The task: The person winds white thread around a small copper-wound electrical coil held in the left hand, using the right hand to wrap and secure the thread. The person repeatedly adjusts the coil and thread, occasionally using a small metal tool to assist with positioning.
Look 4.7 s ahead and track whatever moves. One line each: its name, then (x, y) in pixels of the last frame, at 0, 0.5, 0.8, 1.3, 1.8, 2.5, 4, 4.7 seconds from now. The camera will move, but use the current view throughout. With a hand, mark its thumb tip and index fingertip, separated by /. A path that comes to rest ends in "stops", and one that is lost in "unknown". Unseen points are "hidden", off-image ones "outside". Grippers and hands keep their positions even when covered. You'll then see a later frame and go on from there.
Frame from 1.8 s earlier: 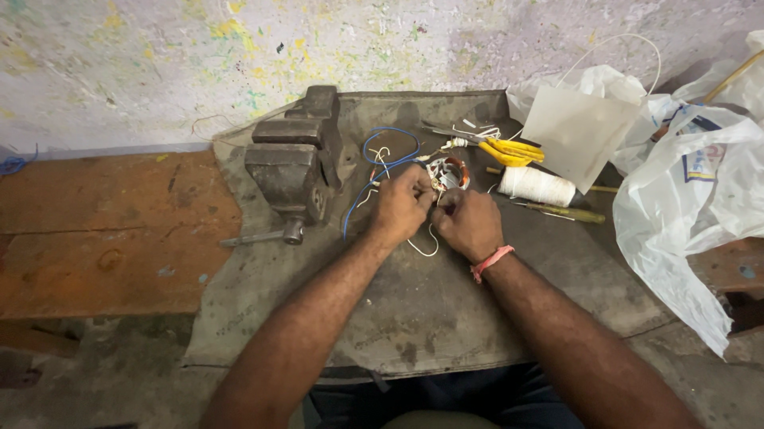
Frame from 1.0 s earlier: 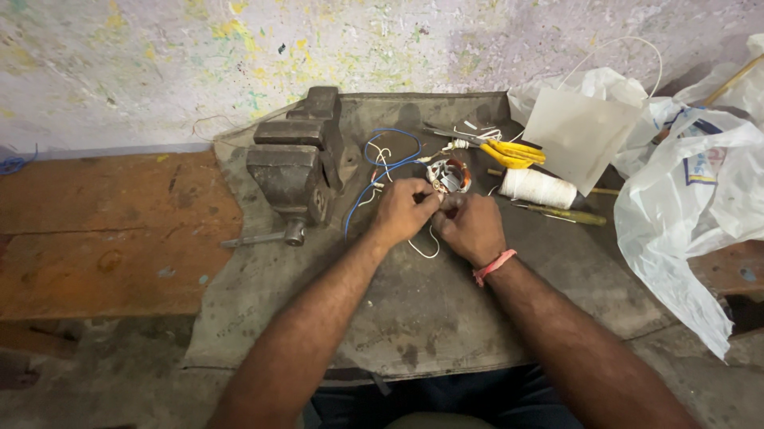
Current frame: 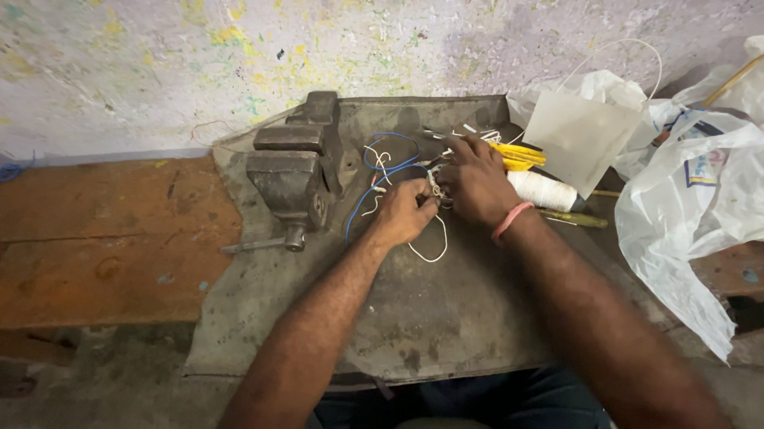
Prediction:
small copper-wound coil: (439, 185) (438, 186) (448, 184) (449, 181) (453, 182) stops
length of white thread: (434, 255) (436, 254) (478, 160) (481, 169) (481, 169) (481, 169) (486, 175) (449, 214)
left hand: (435, 201)/(431, 200) (436, 202)/(431, 201) (434, 201)/(429, 201) (434, 207)/(428, 206) (427, 199)/(444, 169) (440, 192)/(449, 173) (444, 196)/(448, 188) (433, 192)/(446, 187)
right hand: (447, 191)/(439, 181) (454, 188)/(442, 182) (536, 110)/(542, 102) (451, 212)/(439, 195) (443, 217)/(444, 213) (438, 228)/(441, 224) (536, 155)/(523, 161) (481, 206)/(479, 211)

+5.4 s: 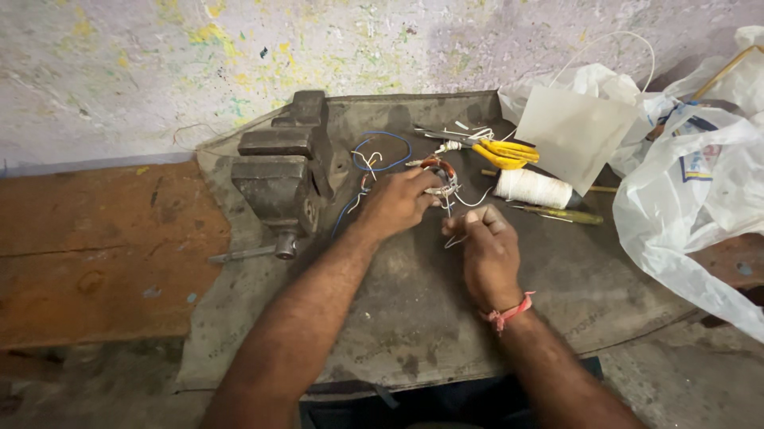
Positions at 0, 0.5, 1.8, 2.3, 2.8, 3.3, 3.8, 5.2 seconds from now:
length of white thread: (450, 222) (458, 234) (461, 246) (471, 263) (451, 249) (447, 218) (448, 220) (453, 249)
left hand: (436, 198)/(438, 184) (427, 194)/(436, 185) (447, 257)/(469, 234) (448, 254)/(460, 244) (431, 214)/(429, 210) (443, 226)/(434, 228) (439, 216)/(426, 221) (419, 195)/(410, 207)
right hand: (469, 214)/(461, 221) (494, 204)/(485, 213) (494, 280)/(481, 275) (492, 233)/(487, 219) (451, 244)/(441, 228) (441, 254)/(442, 244) (447, 240)/(445, 235) (440, 216)/(448, 213)

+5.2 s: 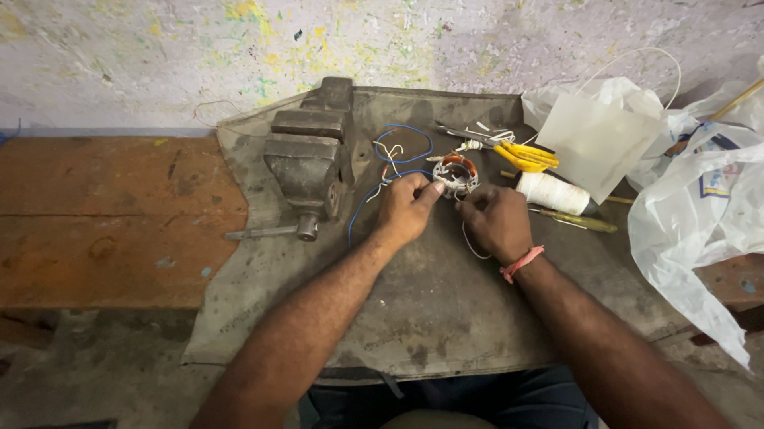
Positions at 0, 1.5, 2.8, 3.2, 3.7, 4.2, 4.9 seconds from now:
length of white thread: (468, 242) (472, 244) (469, 208) (474, 205) (489, 135) (475, 143) (493, 163)
left hand: (441, 185)/(431, 196) (441, 184)/(434, 188) (460, 153)/(468, 147) (475, 139)/(478, 131) (453, 159)/(465, 148) (454, 189)/(472, 175) (454, 185)/(475, 179)
right hand: (460, 208)/(468, 205) (458, 199)/(469, 197) (477, 204)/(479, 198) (486, 179)/(492, 158) (508, 94)/(499, 109) (499, 60)/(490, 75) (512, 163)/(523, 149)

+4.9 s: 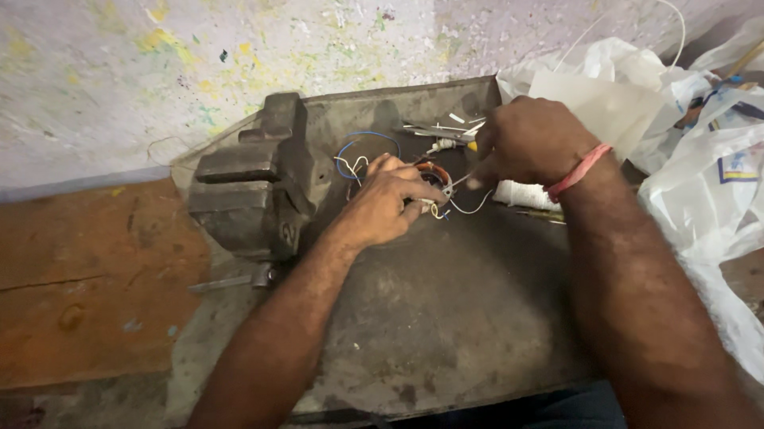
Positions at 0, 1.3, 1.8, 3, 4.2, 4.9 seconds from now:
length of white thread: (462, 180) (447, 188) (448, 188) (440, 181) (429, 208) (438, 236)
left hand: (420, 208)/(442, 201) (442, 208)/(434, 200) (439, 213)/(434, 201) (451, 219)/(435, 198) (425, 208)/(428, 195) (420, 218)/(435, 200)
right hand: (483, 179)/(496, 160) (416, 130)/(431, 147) (418, 129)/(435, 149) (432, 121)/(440, 148) (428, 209)/(440, 217) (425, 274)/(441, 267)

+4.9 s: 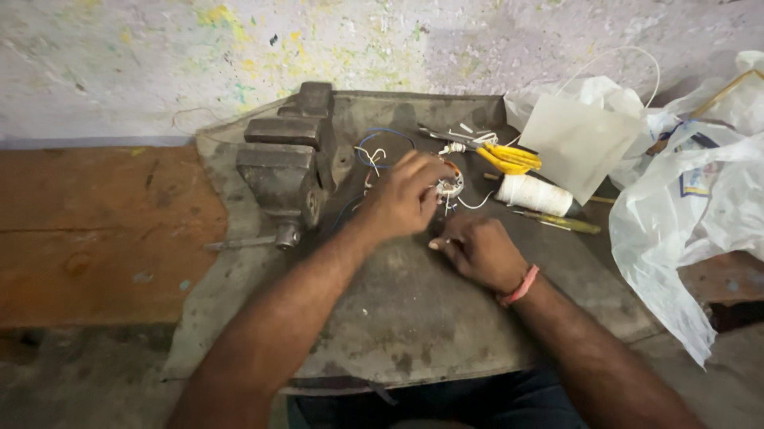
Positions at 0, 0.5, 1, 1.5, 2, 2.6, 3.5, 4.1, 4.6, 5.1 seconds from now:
length of white thread: (446, 212) (445, 222) (465, 272) (425, 241) (438, 250) stops
left hand: (433, 194)/(449, 176) (441, 246)/(446, 239) (466, 311)/(472, 303) (406, 216)/(406, 203) (434, 214)/(427, 218) (434, 210)/(428, 216) (438, 205)/(435, 207) (444, 200)/(440, 200) (446, 199)/(433, 191) (440, 200)/(439, 195)
right hand: (434, 246)/(447, 241) (472, 250)/(489, 250) (441, 221)/(452, 220) (440, 227)/(450, 223) (446, 227)/(449, 222) (448, 227)/(452, 223) (453, 225)/(453, 221) (452, 225)/(452, 219) (451, 226)/(448, 219) (450, 229)/(446, 221)

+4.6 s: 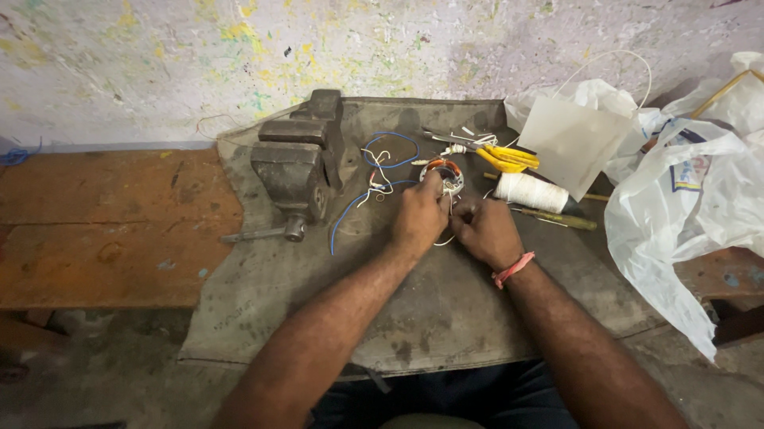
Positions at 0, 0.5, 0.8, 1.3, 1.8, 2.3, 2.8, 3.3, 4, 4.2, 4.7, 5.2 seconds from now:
length of white thread: (445, 241) (444, 241) (444, 241) (441, 239) (440, 237) (454, 224) (454, 223) (475, 139) (474, 138) (451, 149) (435, 165) (440, 168)
left hand: (450, 195)/(438, 187) (444, 196)/(443, 191) (445, 192)/(439, 190) (446, 197)/(443, 196) (450, 196)/(442, 194) (445, 197)/(444, 177) (445, 196)/(445, 181) (444, 194)/(446, 180) (436, 178)/(441, 164) (449, 174)/(456, 158) (427, 154)/(433, 159) (440, 147)/(443, 152)
right hand: (454, 220)/(452, 214) (453, 222)/(449, 215) (453, 223)/(450, 216) (452, 224)/(448, 215) (450, 225)/(449, 217) (468, 180)/(442, 166) (462, 184)/(447, 183) (506, 94)/(495, 95) (510, 84)/(495, 98) (480, 70)/(468, 90) (445, 210)/(442, 176) (446, 196)/(447, 184)

